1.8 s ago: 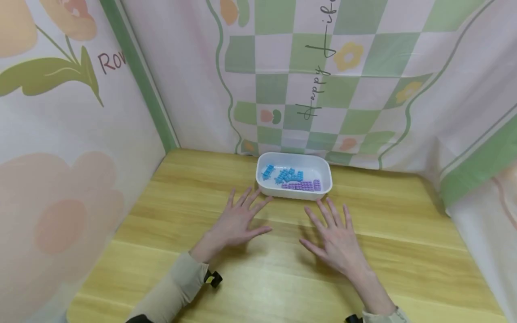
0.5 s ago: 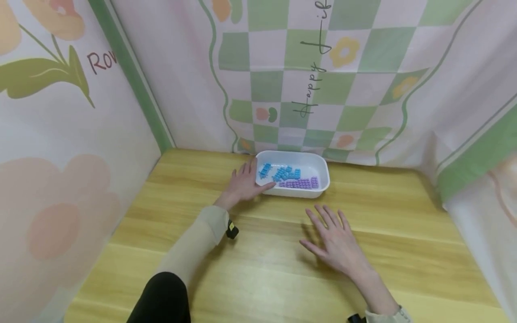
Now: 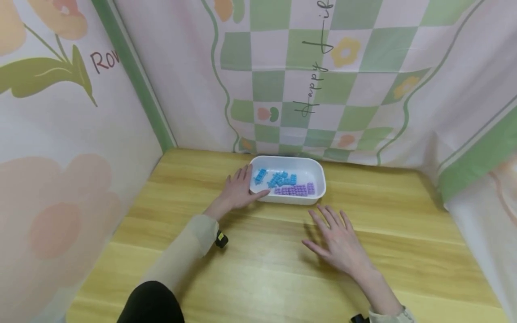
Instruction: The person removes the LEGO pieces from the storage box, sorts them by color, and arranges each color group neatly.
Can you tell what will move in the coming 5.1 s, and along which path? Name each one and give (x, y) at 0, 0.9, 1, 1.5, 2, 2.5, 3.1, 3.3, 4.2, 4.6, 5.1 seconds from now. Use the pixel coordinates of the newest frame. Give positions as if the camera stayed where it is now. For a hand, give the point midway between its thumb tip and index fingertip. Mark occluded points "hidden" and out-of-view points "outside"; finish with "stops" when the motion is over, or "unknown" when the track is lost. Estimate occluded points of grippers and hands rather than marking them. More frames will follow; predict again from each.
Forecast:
white plastic storage box: (288, 179) (272, 197) (271, 199) (264, 210) (253, 219) (246, 222) (241, 223) stops
purple LEGO brick: (278, 191) (278, 191) (278, 191) (278, 191) (278, 191) (278, 191) (278, 191) (278, 191) (233, 234) (263, 219) (304, 208)
left hand: (270, 176) (253, 194) (252, 195) (243, 208) (231, 218) (224, 221) unknown
right hand: (317, 226) (312, 229) (311, 229) (304, 230) (297, 235) (291, 223) (253, 236) (247, 238) (245, 235) (276, 220) (316, 209)

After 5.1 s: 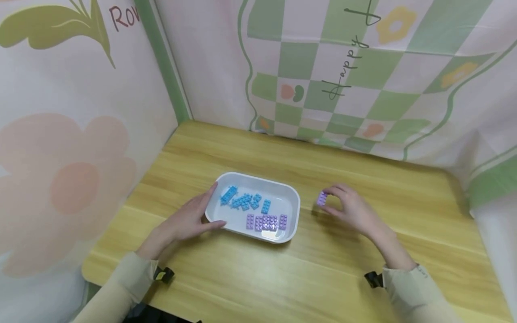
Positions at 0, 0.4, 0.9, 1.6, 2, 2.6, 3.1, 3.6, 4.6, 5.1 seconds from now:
purple LEGO brick: (322, 199) (332, 202) stops
purple LEGO brick: (250, 222) (250, 222) (250, 222) (250, 222) (250, 222) (250, 222) (250, 222) (251, 218) (316, 207) (339, 203)
right hand: (333, 201) (343, 202) (340, 202) (317, 197) (292, 205) (266, 215) (261, 222) (262, 219) (328, 208) (350, 204)

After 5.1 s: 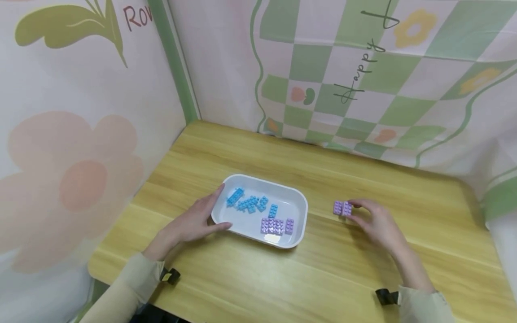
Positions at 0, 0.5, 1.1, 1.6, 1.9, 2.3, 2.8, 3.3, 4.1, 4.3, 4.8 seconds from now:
purple LEGO brick: (265, 226) (265, 226) (265, 226) (265, 226) (265, 226) (265, 223) (266, 221) (308, 207) (354, 211) (357, 211) (359, 213)
right hand: (359, 210) (359, 210) (343, 202) (298, 211) (276, 223) (270, 226) (271, 222) (317, 208) (361, 209) (365, 209) (365, 211)

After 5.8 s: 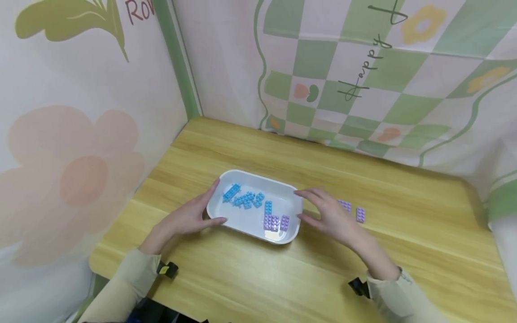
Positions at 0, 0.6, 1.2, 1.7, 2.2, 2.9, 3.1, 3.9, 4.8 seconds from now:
purple LEGO brick: (267, 223) (267, 223) (266, 219) (276, 214) (325, 215) (374, 219) (371, 217) hidden (365, 217)
right hand: (308, 205) (280, 221) (276, 222) (286, 218) (337, 217) (383, 220) (381, 218) (341, 211) (285, 233)

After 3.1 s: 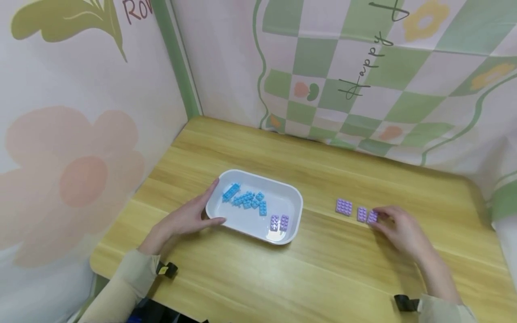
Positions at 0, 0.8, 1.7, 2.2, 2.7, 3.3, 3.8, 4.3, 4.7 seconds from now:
purple LEGO brick: (275, 223) (275, 223) (275, 223) (274, 223) (273, 219) (324, 209) (389, 223) (391, 225) (383, 224)
right hand: (382, 218) (342, 211) (286, 234) (285, 225) (281, 223) (338, 210) (398, 224) (400, 225) (381, 215)

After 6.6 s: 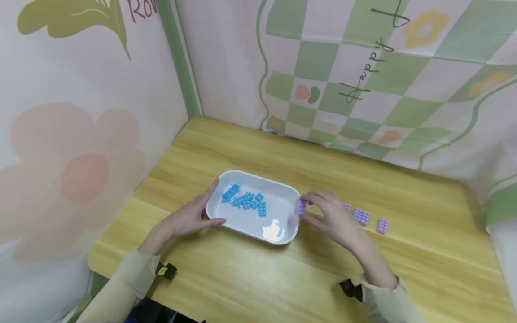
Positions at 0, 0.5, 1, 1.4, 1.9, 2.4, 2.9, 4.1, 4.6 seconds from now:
purple LEGO brick: (301, 207) (368, 219) (397, 231) (385, 226) stops
right hand: (310, 210) (378, 221) (407, 230) (393, 222) (355, 196) (291, 198) (245, 200) (237, 198) (237, 198)

